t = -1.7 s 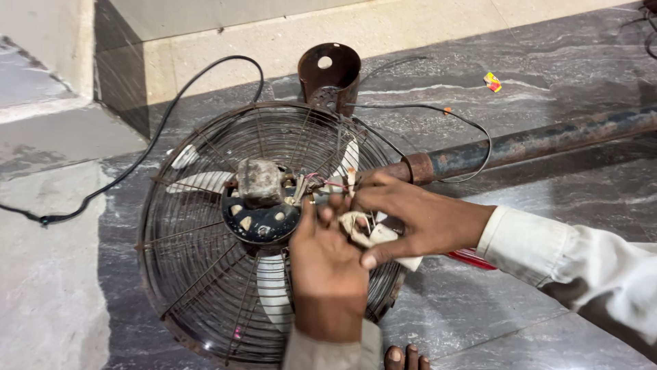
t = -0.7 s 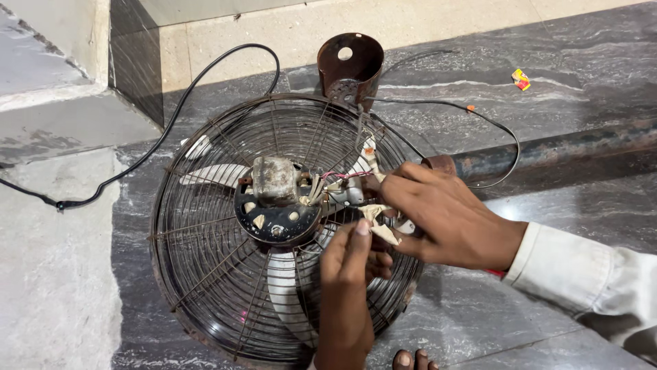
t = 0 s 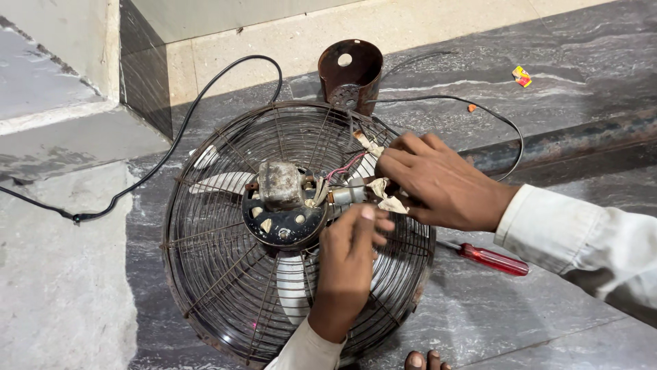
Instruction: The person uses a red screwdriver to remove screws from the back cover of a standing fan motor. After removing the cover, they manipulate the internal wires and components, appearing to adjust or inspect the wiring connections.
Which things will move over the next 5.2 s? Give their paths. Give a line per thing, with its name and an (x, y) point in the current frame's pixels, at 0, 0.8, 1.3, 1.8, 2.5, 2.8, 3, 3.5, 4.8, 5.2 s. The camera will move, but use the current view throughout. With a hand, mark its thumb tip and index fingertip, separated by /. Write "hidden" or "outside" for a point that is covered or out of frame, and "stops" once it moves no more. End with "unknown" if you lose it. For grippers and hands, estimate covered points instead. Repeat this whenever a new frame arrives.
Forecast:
white capacitors with taped wires: (388, 197) (392, 165) (390, 175) (385, 167) (386, 165) (385, 170) (393, 175) (389, 172) (392, 169) (393, 164)
left hand: (375, 210)/(390, 223) (367, 177)/(386, 188) (353, 168)/(376, 178) (364, 173)/(386, 187) (366, 181)/(388, 187) (365, 182)/(385, 187) (366, 194)/(376, 199) (365, 194)/(373, 192) (380, 206)/(375, 225) (387, 181)/(375, 198)
right hand: (413, 208)/(388, 177) (386, 217)/(392, 189) (424, 242)/(425, 258) (386, 201)/(394, 190) (389, 189)/(398, 182) (389, 187)/(400, 199) (385, 201)/(389, 210) (389, 195)/(391, 198) (394, 206)/(396, 193) (386, 201)/(393, 189)

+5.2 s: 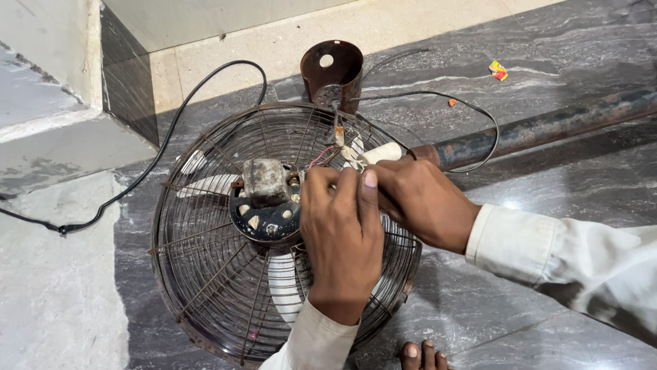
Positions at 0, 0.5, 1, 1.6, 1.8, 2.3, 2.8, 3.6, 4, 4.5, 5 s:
white capacitors with taped wires: (374, 158) (375, 163) (377, 179) (352, 213) (358, 214) (350, 223) (353, 242) (355, 226) (358, 228) (350, 226) (343, 231)
left hand: (367, 176)/(357, 194) (362, 178)/(370, 186) (341, 192)/(356, 186) (349, 180)/(351, 186) (358, 175)/(354, 198) (354, 181)/(358, 190) (357, 197)/(356, 211) (352, 204)/(345, 213) (355, 212)/(340, 221) (354, 189)/(347, 211) (342, 189)/(343, 204)
right hand: (369, 196)/(376, 184) (372, 184)/(382, 187) (368, 192)/(363, 208) (352, 179)/(356, 203) (354, 196)/(350, 192) (362, 176)/(360, 181) (355, 182)/(356, 185) (355, 188)/(354, 197) (356, 186)/(357, 194) (361, 181)/(363, 184) (357, 216)/(350, 185)

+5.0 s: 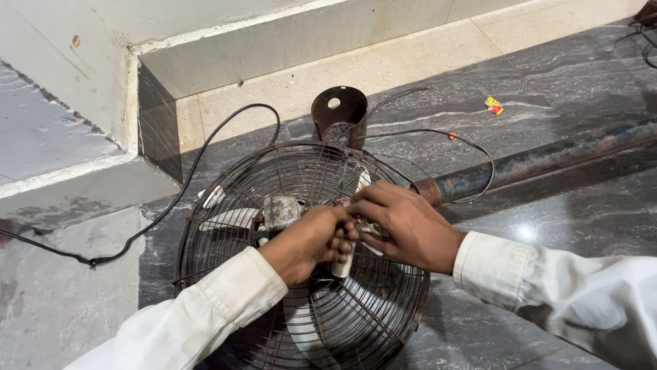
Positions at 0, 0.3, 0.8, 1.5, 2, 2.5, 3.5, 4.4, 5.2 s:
white capacitors with taped wires: (348, 253) (362, 246) (368, 255) (362, 236) (363, 245) (363, 245) (376, 230) (356, 214) (330, 207)
left hand: (347, 215)/(348, 229) (350, 225)/(356, 231) (354, 233)/(363, 219) (358, 217)/(354, 207) (352, 220)/(357, 219) (356, 215)/(357, 225) (355, 174)/(348, 193) (337, 155)/(348, 172) (317, 162)/(332, 176)
right hand: (360, 238)/(353, 210) (367, 225)/(364, 214) (385, 244)/(381, 235) (425, 216)/(401, 189) (358, 223)/(372, 219) (367, 198)/(361, 209) (364, 204)/(366, 208) (368, 198)/(360, 182) (332, 163)/(331, 174)

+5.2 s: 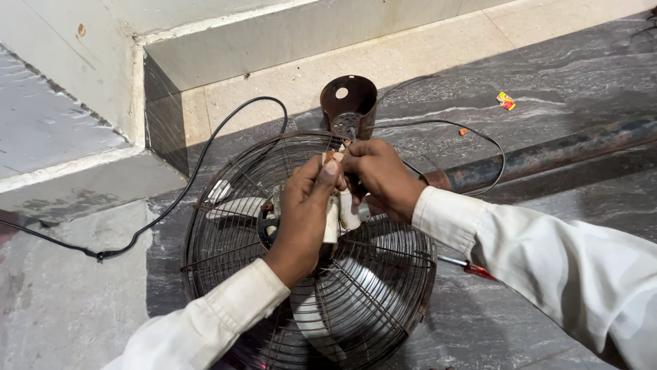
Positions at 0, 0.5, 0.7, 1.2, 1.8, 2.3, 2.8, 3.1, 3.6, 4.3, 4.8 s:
white capacitors with taped wires: (341, 210) (353, 208) (380, 214) (376, 211) (368, 214) (375, 223) (377, 227) (381, 227) (373, 225) (380, 226) (381, 229)
left hand: (328, 164)/(344, 178) (346, 162)/(351, 194) (356, 156)/(367, 183) (342, 159)/(361, 172) (347, 162)/(355, 168) (336, 158)/(343, 178) (347, 186)/(354, 175) (346, 183)/(346, 186) (332, 167)/(343, 135) (344, 162)/(348, 174) (356, 168)/(343, 182)
right hand: (342, 163)/(341, 176) (434, 127)/(426, 129) (419, 129)/(406, 128) (402, 145)/(391, 143) (365, 197)/(347, 162) (362, 194)/(350, 188) (362, 192)/(349, 193) (366, 196)/(350, 184) (372, 200)/(357, 188) (383, 202)/(362, 188) (379, 205)/(368, 198)

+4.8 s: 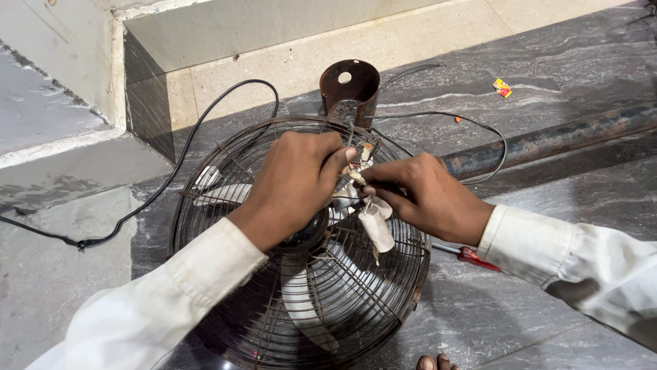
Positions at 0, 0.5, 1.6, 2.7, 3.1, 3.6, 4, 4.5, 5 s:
white capacitors with taped wires: (376, 219) (372, 221) (376, 221) (375, 223) (371, 223) (360, 225) (360, 225) (361, 224) (361, 230)
left hand: (351, 154)/(337, 169) (304, 110)/(307, 111) (359, 174)/(362, 174) (351, 194)/(359, 177) (374, 194)/(369, 188) (368, 198)/(355, 200) (367, 201)/(357, 203) (359, 193)/(363, 194) (364, 197)/(361, 201)
right hand: (374, 194)/(362, 186) (381, 211)/(363, 196) (374, 200)/(361, 188) (358, 193)/(371, 187) (375, 180)/(368, 180) (371, 179)/(362, 185) (369, 179)/(365, 188) (368, 177)/(365, 178) (366, 186)/(361, 187)

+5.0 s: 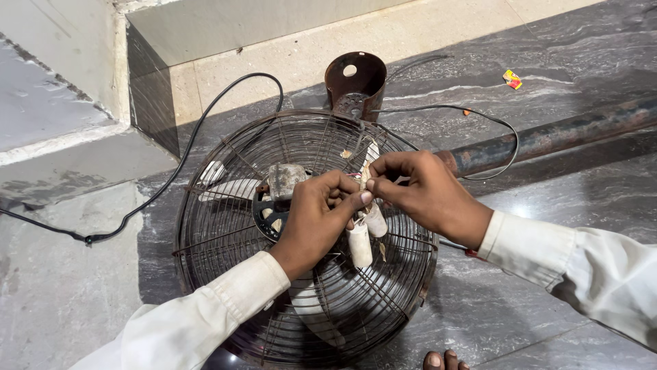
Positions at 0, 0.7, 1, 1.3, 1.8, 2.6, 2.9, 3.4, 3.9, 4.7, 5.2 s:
white capacitors with taped wires: (365, 228) (368, 230) (369, 225) (366, 244) (357, 232) (357, 233) (359, 234) (355, 230) (353, 237) (353, 246) (354, 239)
left hand: (369, 196)/(365, 199) (366, 195)/(365, 198) (364, 195)/(371, 194) (374, 240)/(379, 235) (376, 227)/(377, 215) (381, 228)/(374, 224) (375, 211)/(372, 213) (372, 201)/(367, 214) (376, 206)/(374, 198) (378, 218)/(370, 230) (379, 233)/(374, 225)
right hand: (371, 184)/(366, 184) (369, 183)/(365, 184) (380, 179)/(377, 178) (393, 141)/(384, 137) (417, 194)/(415, 192) (391, 215)/(392, 212) (411, 223)/(399, 204) (399, 339)/(400, 338) (386, 203)/(377, 219) (404, 203)/(386, 190) (420, 204)/(399, 203)

